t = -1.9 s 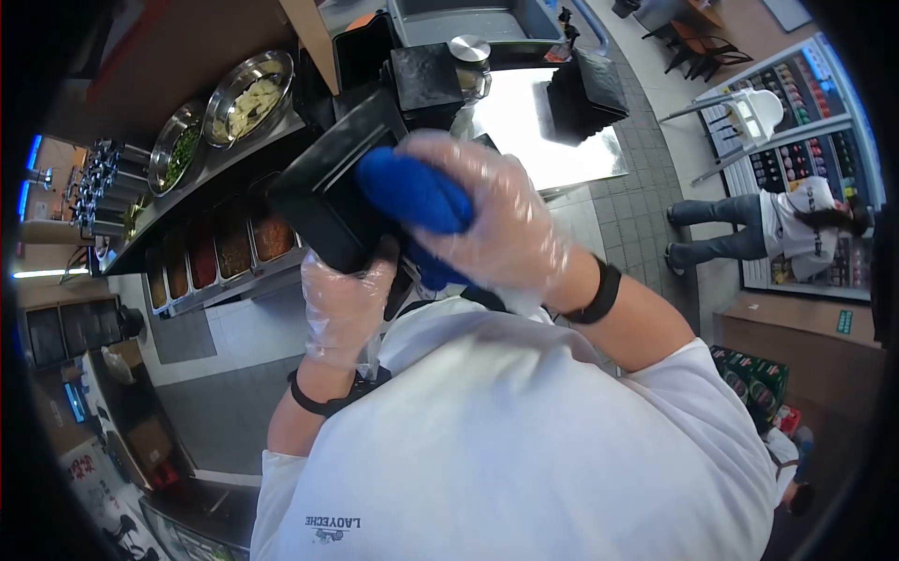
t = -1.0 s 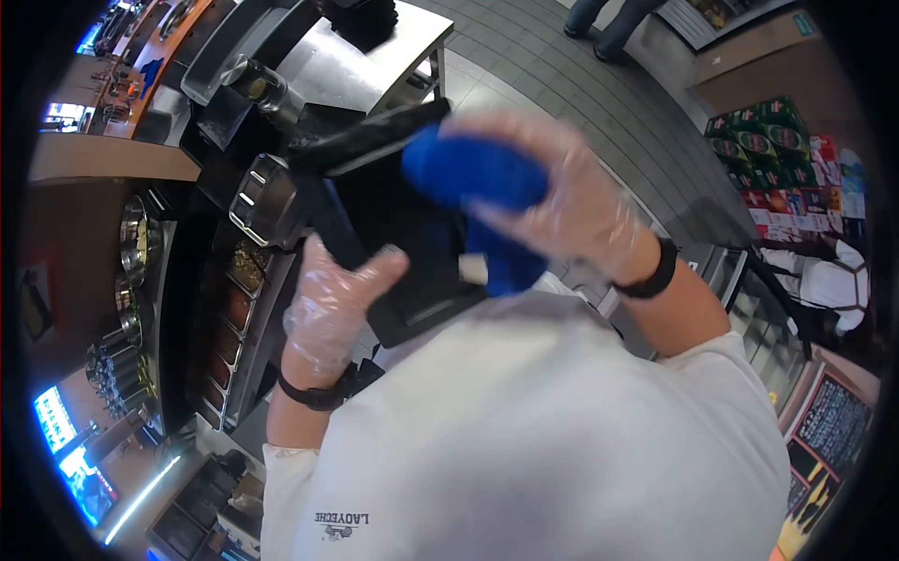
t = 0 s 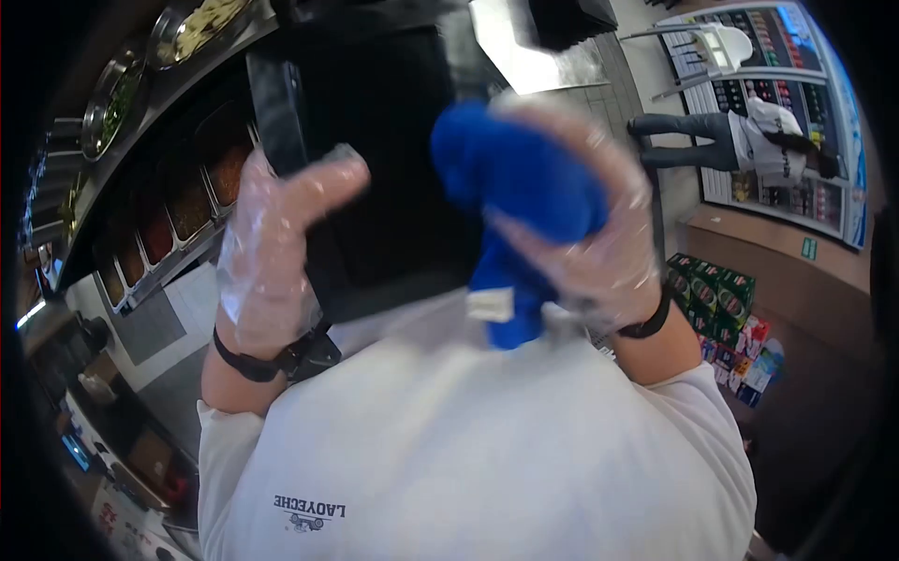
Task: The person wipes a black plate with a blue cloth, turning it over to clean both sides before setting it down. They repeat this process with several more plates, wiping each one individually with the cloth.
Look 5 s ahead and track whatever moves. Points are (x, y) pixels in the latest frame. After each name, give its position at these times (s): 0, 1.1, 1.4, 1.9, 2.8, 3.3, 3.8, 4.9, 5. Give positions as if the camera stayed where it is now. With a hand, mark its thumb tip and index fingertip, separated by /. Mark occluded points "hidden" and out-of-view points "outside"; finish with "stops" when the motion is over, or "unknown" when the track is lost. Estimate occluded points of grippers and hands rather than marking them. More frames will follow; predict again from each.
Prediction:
blue cloth: (517, 196) (547, 53) (602, 74) (635, 44) (667, 45) (511, 331) (604, 326) (750, 193) (706, 166)
black rectangular plate: (379, 168) (441, 63) outside (681, 27) (653, 101) (383, 303) (445, 310) (686, 163) (692, 159)
left hand: (346, 201)/(324, 148) (432, 81)/(394, 66) (408, 31)/(392, 32) (602, 82)/(632, 68) (580, 185)/(502, 122) (383, 341)/(335, 286) (454, 345)/(406, 292) (663, 187)/(661, 164) (637, 167)/(637, 151)
right hand: (502, 211)/(500, 112) (528, 67)/outside (603, 106)/(572, 39) (643, 12)/(596, 25) (698, 11)/outside (543, 279)/(518, 319) (615, 325)/(635, 296) (737, 187)/(763, 172) (697, 168)/(713, 136)

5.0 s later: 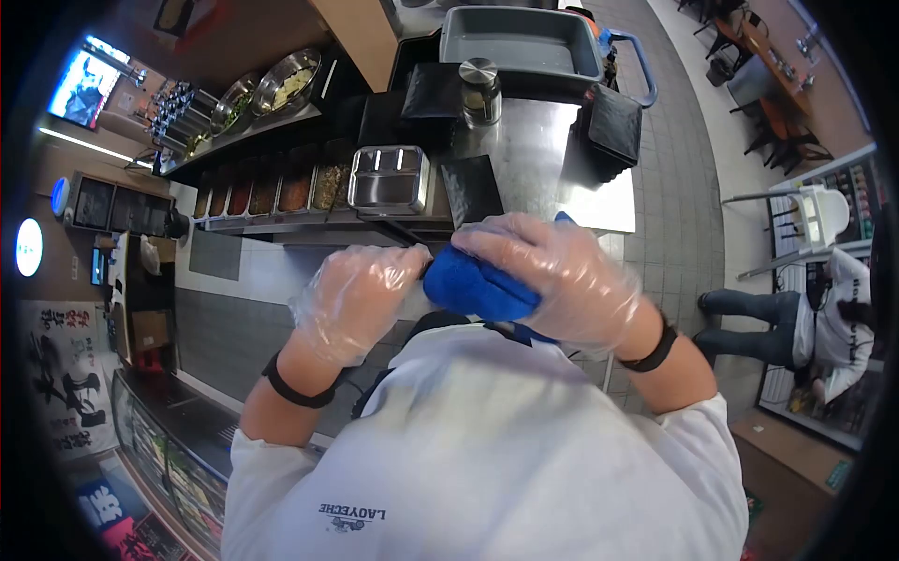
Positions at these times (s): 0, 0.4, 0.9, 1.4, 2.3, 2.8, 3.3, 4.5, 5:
blue cloth: (478, 288) (418, 205) (417, 136) (430, 110) (601, 151) (609, 153) (607, 160) (551, 126) outside
black rectangular plate: (426, 266) (394, 202) (365, 142) (423, 92) (420, 97) (429, 90) stops
black rectangular plate: (472, 189) (472, 189) (472, 189) (472, 189) (472, 189) (472, 189) (469, 209) (418, 107) (334, 134)
left hand: (421, 276)/(425, 260) (389, 214)/(390, 209) (345, 152)/(348, 131) (414, 119)/(413, 86) (396, 107)/(401, 110) (436, 157)/(434, 159) (460, 220)/(439, 223) (401, 109)/(449, 110) (298, 141)/(336, 126)
right hand: (491, 295)/(462, 242) (422, 223)/(403, 174) (415, 157)/(412, 106) (442, 112)/(431, 89) (603, 167)/(601, 126) (610, 168)/(609, 128) (608, 176)/(602, 137) (549, 144)/(545, 97) outside

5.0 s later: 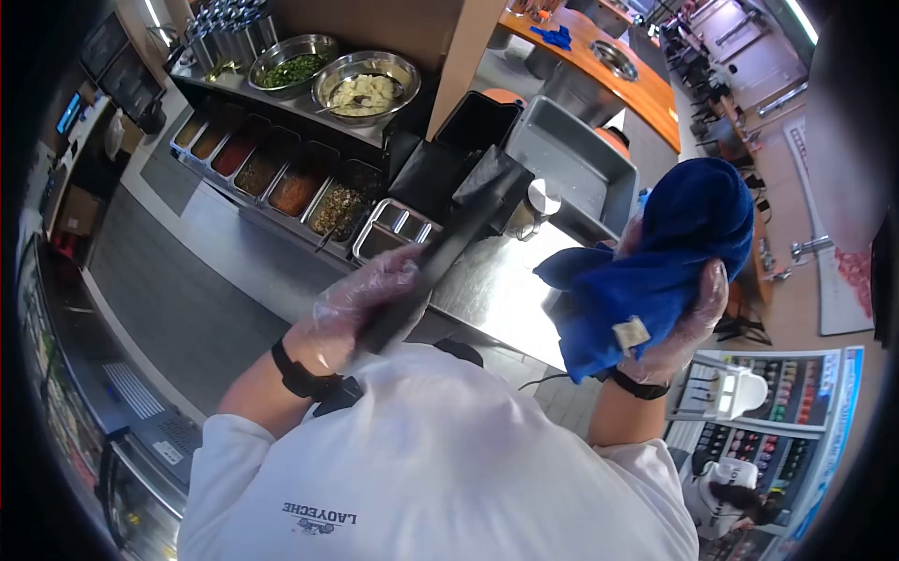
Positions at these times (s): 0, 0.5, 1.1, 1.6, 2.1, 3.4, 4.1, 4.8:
blue cloth: (660, 259) (431, 267) (495, 318) (570, 323) (501, 381) (255, 429) (269, 421) (254, 372)
black rectangular plate: (442, 259) (420, 312) (468, 340) (531, 345) (518, 345) (260, 422) (246, 417) (241, 416)
left hand: (409, 254)/(442, 242) (403, 310)/(416, 279) (470, 330)/(461, 312) (517, 375)/(521, 342) (494, 380)/(491, 365) (278, 457)/(247, 422) (265, 452)/(238, 424) (246, 456)/(214, 420)
right hand: (719, 269)/(673, 205) (425, 269)/(436, 211) (503, 330)/(523, 286) (571, 328)/(599, 295) (510, 383)/(521, 339) (284, 441)/(244, 426) (284, 434)/(264, 410) (268, 397)/(246, 362)

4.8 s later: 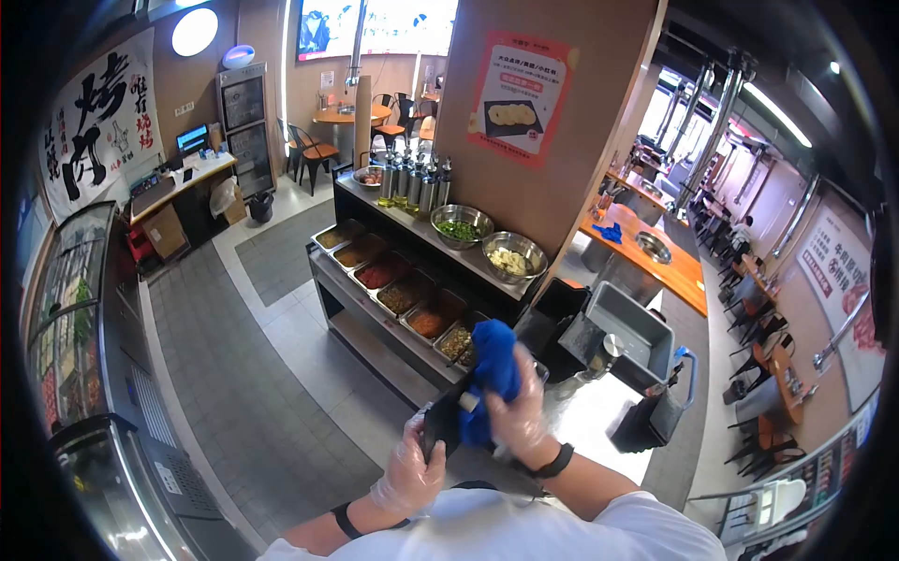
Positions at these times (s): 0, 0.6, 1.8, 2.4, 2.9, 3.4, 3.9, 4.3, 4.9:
blue cloth: (490, 374) (434, 433) (431, 434) (443, 431) (425, 450) (416, 486) (436, 481) (509, 478) (593, 502)
black rectangular plate: (449, 414) (475, 395) (420, 399) (398, 415) (395, 417) (400, 422) (426, 426) (516, 430) (601, 476)
left hand: (441, 445)/(426, 410) (434, 452)/(427, 425) (386, 445)/(376, 417) (375, 458)/(365, 433) (378, 462)/(365, 435) (374, 461)/(366, 445) (398, 459)/(386, 443) (477, 463)/(470, 456) (577, 505)/(569, 498)
right hand: (479, 403)/(498, 360) (451, 446)/(448, 416) (450, 457)/(439, 421) (447, 455)/(445, 415) (437, 481)/(426, 445) (438, 505)/(419, 476) (455, 502)/(441, 475) (519, 499)/(517, 474) (586, 527)/(600, 503)

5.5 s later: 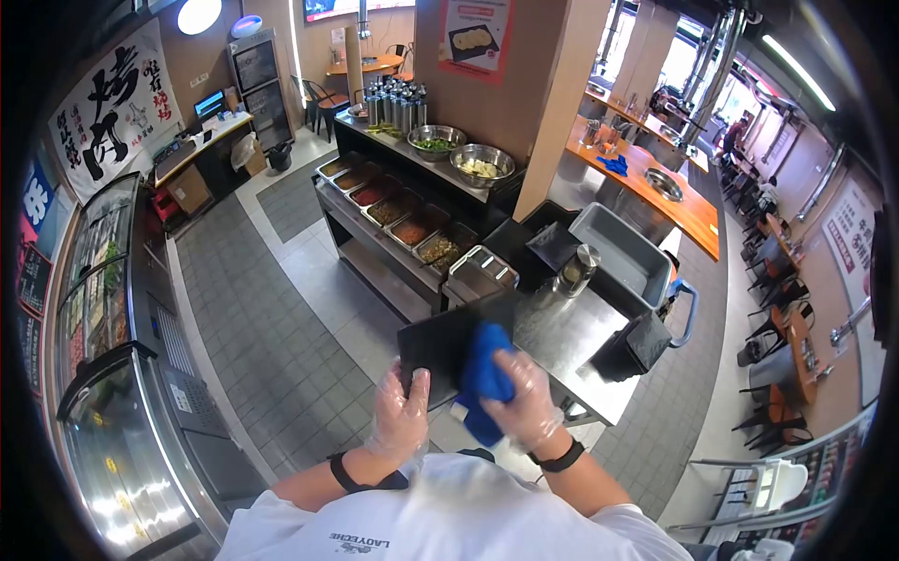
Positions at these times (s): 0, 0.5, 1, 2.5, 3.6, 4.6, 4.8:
blue cloth: (486, 379) (381, 310) (385, 293) (479, 213) (398, 237) (506, 264) (517, 275)
black rectangular plate: (454, 346) (369, 268) (399, 258) (413, 278) (350, 286) (436, 291) (457, 287)
left hand: (423, 371)/(422, 366) (339, 296)/(339, 287) (369, 285)/(371, 264) (425, 293)/(427, 276) (361, 294)/(366, 283) (448, 298)/(449, 289) (467, 296)/(462, 284)
right hand: (481, 399)/(486, 361) (384, 345)/(378, 309) (393, 315)/(394, 275) (462, 238)/(481, 186) (374, 253)/(416, 211) (490, 282)/(507, 242) (496, 296)/(504, 253)

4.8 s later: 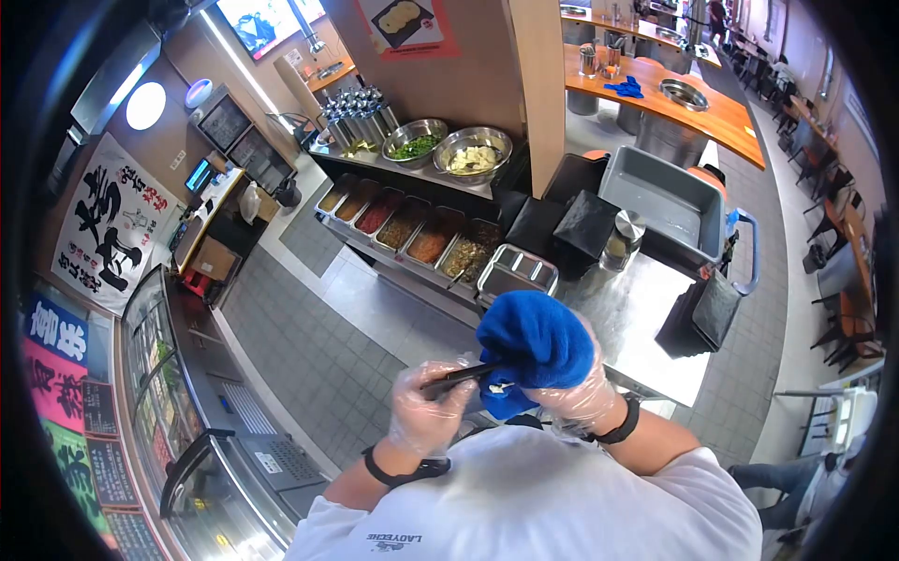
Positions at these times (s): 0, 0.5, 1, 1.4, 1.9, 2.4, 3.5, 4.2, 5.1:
blue cloth: (531, 346) (583, 301) (507, 334) (420, 350) (377, 325) (400, 373) (588, 279) (466, 355) (339, 321)
black rectangular plate: (461, 376) (494, 347) (409, 309) (360, 326) (358, 360) (417, 345) (538, 331) (487, 322) (285, 352)
left hand: (475, 384)/(465, 372) (515, 373)/(503, 346) (437, 352)/(425, 334) (353, 342)/(357, 333) (354, 370)/(362, 348) (403, 387)/(406, 358) (499, 368)/(501, 349) (459, 367)/(453, 339) (296, 370)/(286, 363)
right hand: (505, 389)/(510, 313) (553, 347)/(562, 260) (484, 357)/(491, 282) (399, 355)/(417, 302) (400, 375)/(365, 325) (415, 411)/(393, 372) (584, 290)/(607, 249) (491, 367)/(473, 328) (361, 357)/(324, 325)

